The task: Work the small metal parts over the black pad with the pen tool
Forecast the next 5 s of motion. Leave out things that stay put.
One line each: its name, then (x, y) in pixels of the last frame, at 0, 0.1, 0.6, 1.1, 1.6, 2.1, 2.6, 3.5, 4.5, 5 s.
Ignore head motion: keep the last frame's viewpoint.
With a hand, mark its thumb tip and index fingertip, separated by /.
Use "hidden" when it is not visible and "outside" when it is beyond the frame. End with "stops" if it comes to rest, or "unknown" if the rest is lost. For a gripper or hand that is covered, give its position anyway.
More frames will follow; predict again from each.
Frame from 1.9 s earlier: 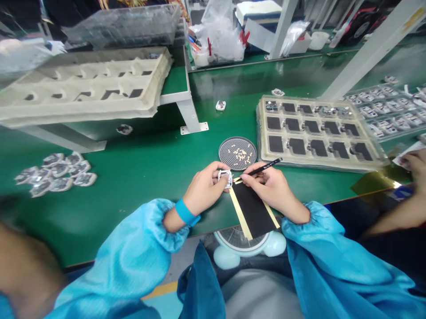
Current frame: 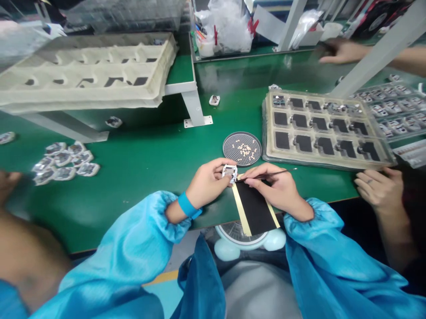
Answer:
black pen-like tweezers: (266, 175) (264, 177) (270, 175) (269, 175) (269, 177) (268, 173) (269, 169) (274, 172) (269, 170) (259, 155)
small white plastic housing: (230, 174) (230, 173) (230, 173) (231, 173) (230, 172) (231, 174) (230, 172) (235, 179) (237, 183) (238, 184)
left hand: (234, 177)/(237, 165) (234, 177)/(237, 165) (234, 177)/(237, 164) (233, 177)/(237, 164) (234, 176)/(237, 163) (234, 178)/(238, 165) (238, 177)/(236, 164) (240, 181)/(245, 168) (242, 184)/(246, 171) (245, 187)/(249, 175)
right hand: (248, 181)/(248, 179) (250, 183)/(251, 181) (247, 181)/(248, 176) (247, 181)/(248, 176) (247, 182)/(247, 177) (246, 178)/(250, 176) (242, 175)/(243, 172) (244, 175)/(247, 173) (243, 173)/(245, 171) (239, 160)/(246, 162)

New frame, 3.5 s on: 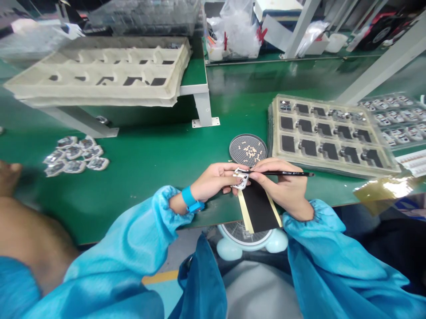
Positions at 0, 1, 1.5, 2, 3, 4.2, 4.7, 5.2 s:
black pen-like tweezers: (281, 173) (276, 171) (267, 156) (376, 93) (319, 173) (285, 173) (284, 173) (282, 172)
small white plastic housing: (241, 179) (243, 183) (244, 184) (240, 175) (250, 179) (259, 174) stops
small circuit board: hidden hidden hidden hidden (292, 174) (258, 175) stops
left hand: (247, 181)/(250, 169) (248, 184)/(251, 172) (251, 187)/(254, 175) (251, 180)/(243, 163) (261, 172)/(256, 170) (262, 182)/(261, 162) (261, 181)/(261, 162) (267, 182)/(263, 165)
right hand: (251, 175)/(254, 173) (250, 173)/(252, 172) (247, 160)/(253, 162) (360, 89)/(331, 107) (296, 177)/(296, 175) (267, 177)/(269, 183) (268, 177)/(268, 182) (263, 178)/(266, 172)

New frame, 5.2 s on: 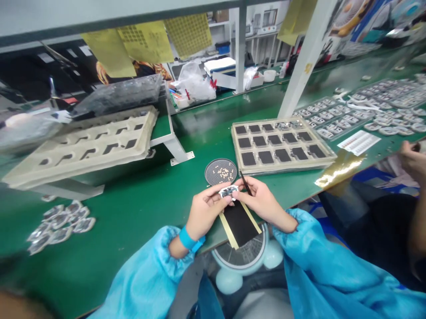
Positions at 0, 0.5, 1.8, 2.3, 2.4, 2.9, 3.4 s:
black pen-like tweezers: (246, 184) (246, 184) (245, 185) (245, 184) (245, 184) (246, 186) (242, 192)
small white plastic housing: (228, 193) (233, 190) (227, 194) (228, 193) (228, 192) (229, 195) (221, 198)
left hand: (234, 197)/(232, 182) (233, 196)/(232, 187) (235, 195)/(235, 189) (234, 196)/(235, 188) (233, 195)/(235, 188) (232, 197)/(234, 190) (231, 200)/(236, 193)

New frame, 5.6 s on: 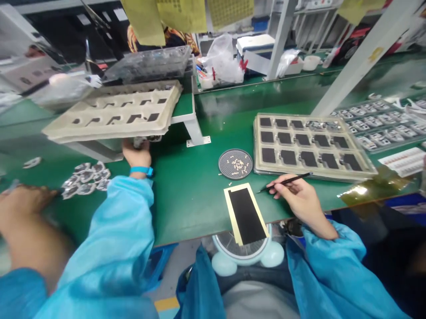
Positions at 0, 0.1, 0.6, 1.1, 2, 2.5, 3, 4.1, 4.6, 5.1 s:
black pen-like tweezers: (285, 182) (283, 183) (250, 172) (256, 174) (258, 182) (252, 186) (254, 183) (250, 177) (326, 114) (341, 115)
small white plastic housing: (138, 142) (156, 152) (220, 189) (220, 189) (220, 187) (221, 188) (221, 188) (222, 188) (228, 178) (254, 171)
small circuit board: hidden hidden hidden hidden hidden hidden hidden hidden (312, 122) (326, 121)
left hand: (155, 144)/(149, 139) (166, 149)/(159, 144) (227, 190)/(227, 187) (226, 188)/(227, 185) (225, 188)/(227, 183) (225, 190)/(228, 183) (227, 189)/(229, 182) (225, 188)/(230, 179) (220, 178)/(220, 165) (226, 173)/(220, 163)
right hand: (275, 185)/(276, 184) (272, 187)/(275, 184) (237, 181)/(240, 177) (241, 182)/(246, 178) (244, 186)/(246, 181) (238, 194)/(238, 188) (241, 190)/(244, 185) (251, 165)/(250, 175) (319, 122)/(320, 121) (325, 124)/(324, 126)

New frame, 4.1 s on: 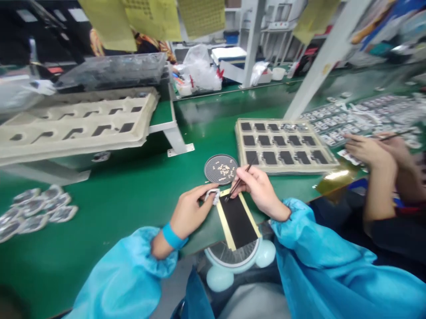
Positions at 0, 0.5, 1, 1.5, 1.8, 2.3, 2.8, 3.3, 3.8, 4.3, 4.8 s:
black pen-like tweezers: (239, 182) (298, 118) (310, 119) (275, 192) (256, 189) (255, 184) (255, 183) (257, 184) (256, 188) (260, 188) (257, 181)
small white plastic housing: (212, 196) (203, 184) (207, 178) (233, 189) (237, 187) (239, 186) (240, 186) (242, 189) (242, 191) (242, 193) (239, 195)
small circuit board: hidden (287, 125) (299, 124) (258, 195) (239, 192) (240, 190) (240, 189) (241, 190) (241, 191) (242, 193) (239, 194)
left hand: (214, 195)/(219, 185) (209, 185)/(208, 172) (215, 180)/(208, 170) (238, 180)/(238, 180) (232, 179)/(237, 180) (239, 190)/(242, 179) (242, 194)/(243, 178) (247, 197)/(245, 180) (243, 195)/(244, 189) (243, 196)/(244, 193) (238, 196)/(242, 193)
right hand: (239, 169)/(239, 179) (293, 126)/(294, 125) (298, 127)/(297, 129) (262, 194)/(262, 197) (244, 194)/(251, 198) (244, 189)/(251, 195) (246, 186)/(254, 194) (246, 191)/(250, 185) (245, 193)/(247, 192) (245, 194)/(247, 189) (248, 187)/(248, 188)

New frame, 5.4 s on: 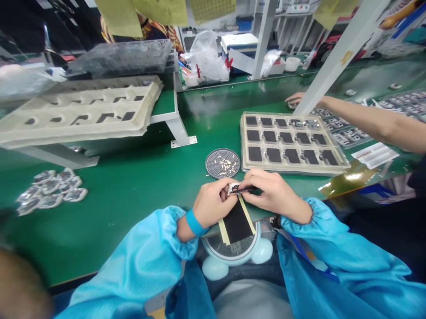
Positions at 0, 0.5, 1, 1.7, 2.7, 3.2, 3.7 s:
black pen-like tweezers: (248, 189) (229, 151) (244, 150) (286, 183) (291, 179) (269, 177) (286, 182)
small white plastic housing: (232, 190) (229, 180) (229, 178) hidden hidden hidden hidden
small circuit board: (232, 190) (230, 180) (229, 178) hidden hidden hidden hidden
left hand: (231, 194)/(239, 188) (230, 179)/(231, 177) (228, 175)/(230, 175) (142, 139)/(140, 141) (230, 233)/(231, 222) unknown
right hand: (244, 192)/(237, 189) (233, 155)/(232, 153) (238, 152)/(238, 157) (282, 172)/(276, 189) (290, 167)/(275, 182) (260, 177)/(260, 188) (280, 174)/(281, 197)

